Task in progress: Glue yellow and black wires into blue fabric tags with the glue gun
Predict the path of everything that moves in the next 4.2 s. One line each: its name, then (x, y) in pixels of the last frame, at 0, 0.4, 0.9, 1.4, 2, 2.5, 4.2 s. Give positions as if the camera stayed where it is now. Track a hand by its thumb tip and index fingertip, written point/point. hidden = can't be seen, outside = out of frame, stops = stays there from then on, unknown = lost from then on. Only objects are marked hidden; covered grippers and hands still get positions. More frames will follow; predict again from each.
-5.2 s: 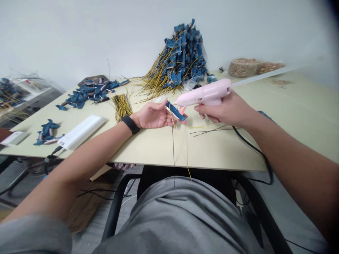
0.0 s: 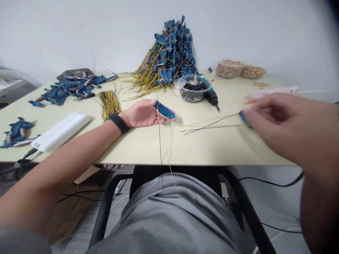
blue fabric tag with wires: (165, 111) (163, 107) (156, 77) (189, 92) (188, 106) (188, 113) (189, 114)
left hand: (157, 99)/(169, 114) (152, 94)/(162, 111) (122, 49)/(150, 74) (138, 57)/(135, 74) (195, 118)/(187, 104) (192, 126)/(188, 110) (184, 115)/(182, 99)
right hand: (230, 112)/(237, 116) (163, 108)/(170, 111) (165, 77)/(170, 78) (193, 90)/(194, 94) (191, 107)/(191, 109) (200, 110)/(190, 111) (201, 106)/(195, 109)

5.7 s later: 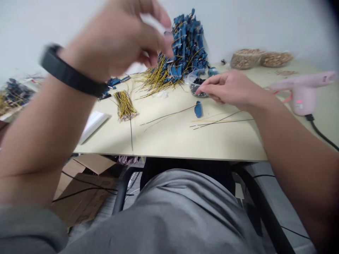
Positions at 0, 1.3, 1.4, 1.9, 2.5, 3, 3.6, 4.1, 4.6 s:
yellow and black wire pair: (131, 119) (146, 123) (145, 123) (145, 122) hidden hidden (151, 123) (187, 109) (223, 117)
left hand: (177, 98)/(170, 90) (171, 117)/(167, 113) (170, 119)/(168, 114) (163, 116)/(167, 112) (160, 109)/(165, 105) (159, 106)/(161, 100) (182, 112)/(178, 115) (186, 113)/(184, 114) (200, 123)/(201, 101)
right hand: (199, 91)/(195, 97) (198, 118)/(191, 96) (197, 119)/(188, 96) (196, 120)/(187, 97) (196, 120)/(188, 98) (197, 120)/(188, 99) (182, 109)/(189, 110) (186, 112)/(191, 111) (196, 109)/(206, 112)

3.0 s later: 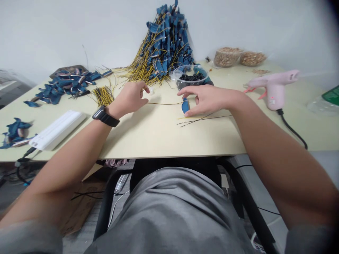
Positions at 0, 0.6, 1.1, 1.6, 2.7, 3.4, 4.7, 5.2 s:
yellow and black wire pair: hidden (136, 122) (174, 106) (208, 113) (205, 115) stops
left hand: (145, 103)/(147, 97) (169, 110)/(164, 112) (173, 110)/(170, 111) (187, 120)/(188, 98) (187, 113)/(181, 110) (184, 110)/(181, 109) stops
right hand: (184, 117)/(174, 96) (168, 106)/(176, 107) (173, 109)/(178, 108) (183, 106)/(192, 109) (180, 111)/(193, 112) (182, 112)/(193, 113) (184, 112)/(193, 111) (180, 110)/(196, 110)

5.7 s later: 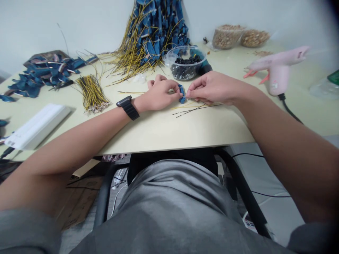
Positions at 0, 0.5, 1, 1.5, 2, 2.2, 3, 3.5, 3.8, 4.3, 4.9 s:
yellow and black wire pair: (202, 103) (199, 104) (201, 106) (200, 106) (187, 98) (187, 98) (187, 99) (187, 99) (186, 99) hidden hidden
right hand: (179, 98)/(191, 100) (183, 101)/(187, 100) (183, 101)/(186, 100) (186, 101)/(186, 101) (184, 100)/(185, 101) (183, 99)/(185, 101) (185, 97)/(182, 101) (185, 98)/(183, 101) (186, 99)/(183, 103) (185, 100)/(189, 107) (182, 100)/(188, 106)

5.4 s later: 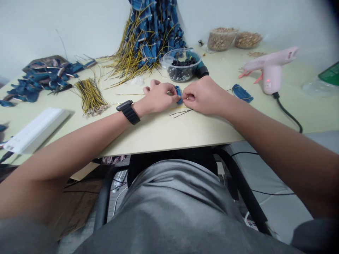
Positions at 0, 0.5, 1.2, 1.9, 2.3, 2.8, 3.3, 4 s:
left hand: (179, 103)/(176, 100) (178, 103)/(175, 101) (179, 103)/(176, 101) (179, 109)/(174, 102) (179, 110)/(175, 102) (181, 110)/(175, 102) (180, 110)/(175, 101) (180, 103)/(175, 102)
right hand: (184, 101)/(186, 107) (183, 100)/(182, 103) (182, 99)/(181, 102) (178, 102)/(180, 101) (176, 102)/(176, 101) (182, 100)/(175, 101) (177, 101)/(175, 100) (178, 100)/(175, 101)

